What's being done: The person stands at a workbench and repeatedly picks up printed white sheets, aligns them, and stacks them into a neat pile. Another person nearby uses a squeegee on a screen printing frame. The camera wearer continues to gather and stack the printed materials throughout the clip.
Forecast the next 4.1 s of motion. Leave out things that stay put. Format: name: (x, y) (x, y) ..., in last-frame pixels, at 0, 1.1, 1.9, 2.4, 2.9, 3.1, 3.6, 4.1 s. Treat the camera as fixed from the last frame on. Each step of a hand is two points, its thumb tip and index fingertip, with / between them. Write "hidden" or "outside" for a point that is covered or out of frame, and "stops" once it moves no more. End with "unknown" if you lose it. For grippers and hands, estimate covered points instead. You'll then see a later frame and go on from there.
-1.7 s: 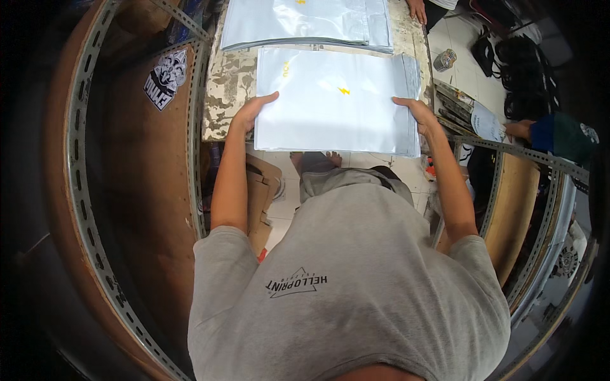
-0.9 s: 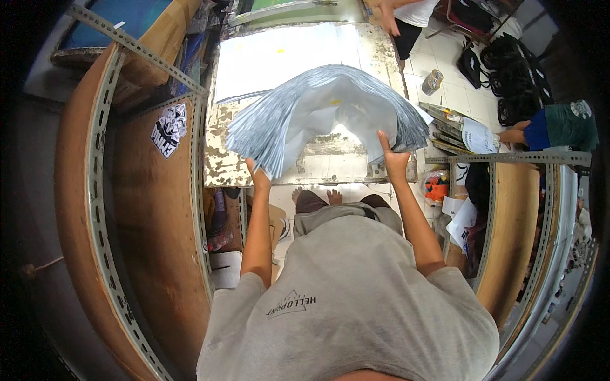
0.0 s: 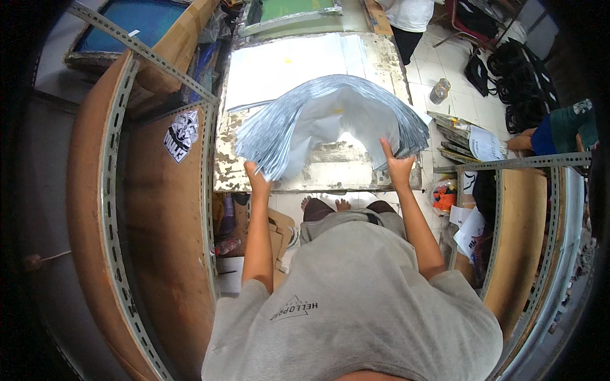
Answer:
stack of white plastic mailer bags with yellow print: (334, 103) (335, 104) (330, 107) (326, 110) (343, 153) (343, 154) (343, 153) (325, 154)
left hand: (271, 157)/(259, 144) (299, 148)/(280, 95) (264, 114)/(261, 89) (250, 110)/(237, 93) (290, 124)/(271, 110) (280, 126)/(271, 127) (289, 161)/(286, 158) (291, 165)/(287, 158)
right hand: (382, 141)/(397, 133) (379, 144)/(392, 136) (384, 139)/(393, 134) (394, 138)/(400, 134) (393, 142)/(397, 139) (393, 141)/(395, 140) (395, 143)/(397, 140) (354, 144)/(371, 138)

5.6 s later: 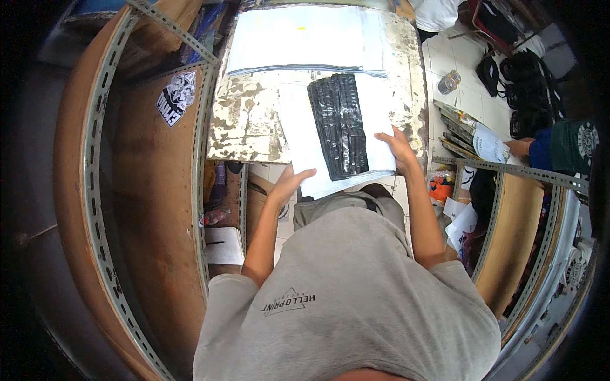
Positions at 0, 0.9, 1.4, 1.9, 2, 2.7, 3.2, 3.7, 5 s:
stack of white plastic mailer bags with yellow print: (337, 131) (329, 121) (340, 107) (331, 92) (330, 93) (330, 97) (331, 101) (327, 96) (342, 104)
left hand: (315, 170)/(308, 159) (328, 137)/(315, 134) (313, 120)/(329, 116) (307, 121)/(328, 123) (309, 120)/(329, 123) (306, 129)/(329, 128) (308, 131)/(331, 130) (309, 127)/(334, 126) (333, 143)/(344, 136)
right hand: (376, 135)/(376, 129) (352, 110)/(353, 115) (332, 58)/(357, 73) (337, 38)/(344, 37) (330, 37)/(339, 21) (295, 21)/outside (296, 50)/(295, 22) (304, 38)/(307, 15) (360, 57)/(356, 42)

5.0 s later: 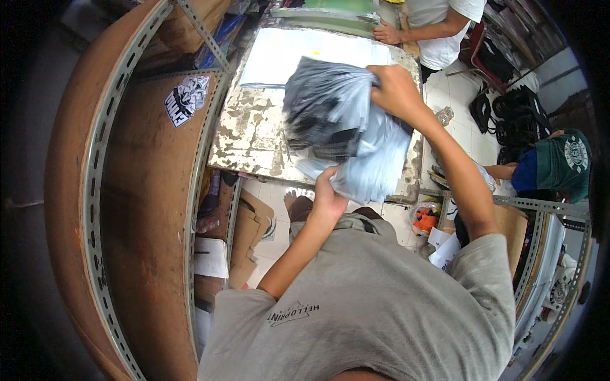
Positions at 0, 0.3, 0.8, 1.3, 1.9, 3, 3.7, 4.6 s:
stack of white plastic mailer bags with yellow print: (348, 129) (367, 119) (357, 152) (357, 150) (356, 148) (335, 142) (334, 144) (339, 119)
left hand: (335, 164)/(345, 159) (326, 153)/(309, 138) (305, 155)/(296, 146) (302, 149)/(290, 136) (301, 149)/(289, 136) (277, 141)/(278, 140) (274, 140)/(279, 144) (272, 144)/(263, 141)
right hand: (371, 87)/(368, 74) (423, 153)/(416, 142) (389, 180)/(378, 167) (390, 178)/(374, 170) (388, 180)/(370, 172) (387, 153)/(400, 153) (387, 142)/(382, 143) (398, 152)/(403, 149)

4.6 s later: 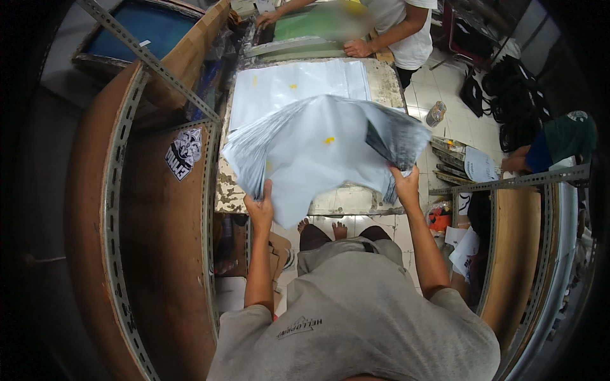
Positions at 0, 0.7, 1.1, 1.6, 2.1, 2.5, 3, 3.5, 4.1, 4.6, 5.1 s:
stack of white plastic mailer bags with yellow print: (326, 148) (339, 170) (341, 179) (343, 181) (325, 96) (310, 82) (309, 95) (307, 93) (314, 95) (309, 96) (306, 95)
left hand: (268, 184)/(260, 182) (279, 166)/(273, 167) (285, 173)/(283, 179) (282, 198)/(274, 184) (259, 103)/(252, 95) (255, 92)/(252, 86) (263, 106)/(259, 102) (263, 110)/(257, 107) (256, 108)/(241, 100) (330, 105)/(327, 99) (363, 86)/(337, 79)
right hand: (389, 166)/(395, 161) (398, 164)/(400, 161) (394, 172)/(393, 168) (396, 179)/(396, 176) (387, 87)/(389, 89) (365, 69)/(369, 72) (373, 85)/(384, 79) (319, 108)/(321, 98) (373, 183)/(380, 176) (371, 149)/(376, 141) (359, 101)/(365, 101)

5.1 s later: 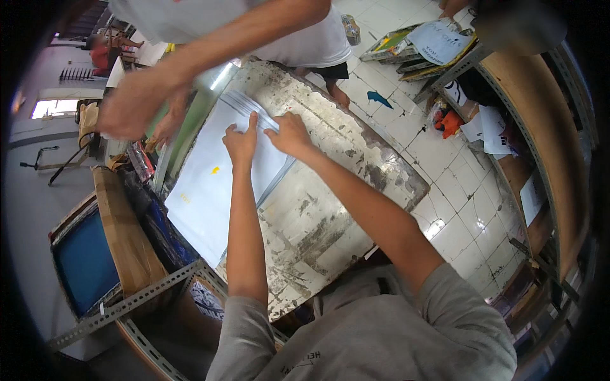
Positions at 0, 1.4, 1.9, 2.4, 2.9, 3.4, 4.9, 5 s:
left hand: (256, 114)/(233, 128) (242, 127)/(234, 134) (234, 134)/(238, 134) (234, 132)/(238, 136) (231, 132)/(234, 135) (230, 133)/(232, 137) (223, 139)/(228, 140) (224, 142)/(228, 143)
right hand: (270, 130)/(276, 120) (252, 144)/(250, 139) (239, 127)/(245, 116) (244, 121)/(245, 116) (239, 114)/(244, 112) (237, 111)/(238, 109) (232, 105)/(233, 104) (229, 107)/(230, 106)

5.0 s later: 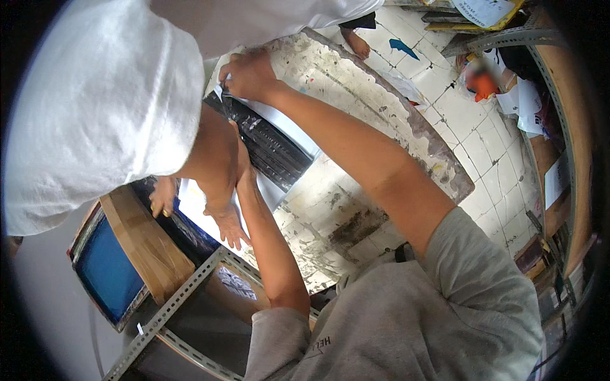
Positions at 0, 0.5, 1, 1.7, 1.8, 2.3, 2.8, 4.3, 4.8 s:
left hand: (229, 126)/(234, 125) (231, 129)/(237, 129) (232, 129)/(236, 130) (231, 129)/(229, 131) (232, 129)/(233, 131) (233, 124)/(239, 127) (235, 126)/(239, 125) (238, 123)/(241, 122) (264, 113)/(231, 105)
right hand: (228, 84)/(228, 82) (226, 78)/(229, 78) (217, 80)/(217, 75) (206, 98)/(209, 89) (205, 99)/(208, 91) (207, 96)/(211, 90) (215, 83)/(216, 80) (220, 116)/(220, 100) (287, 99)/(288, 83)

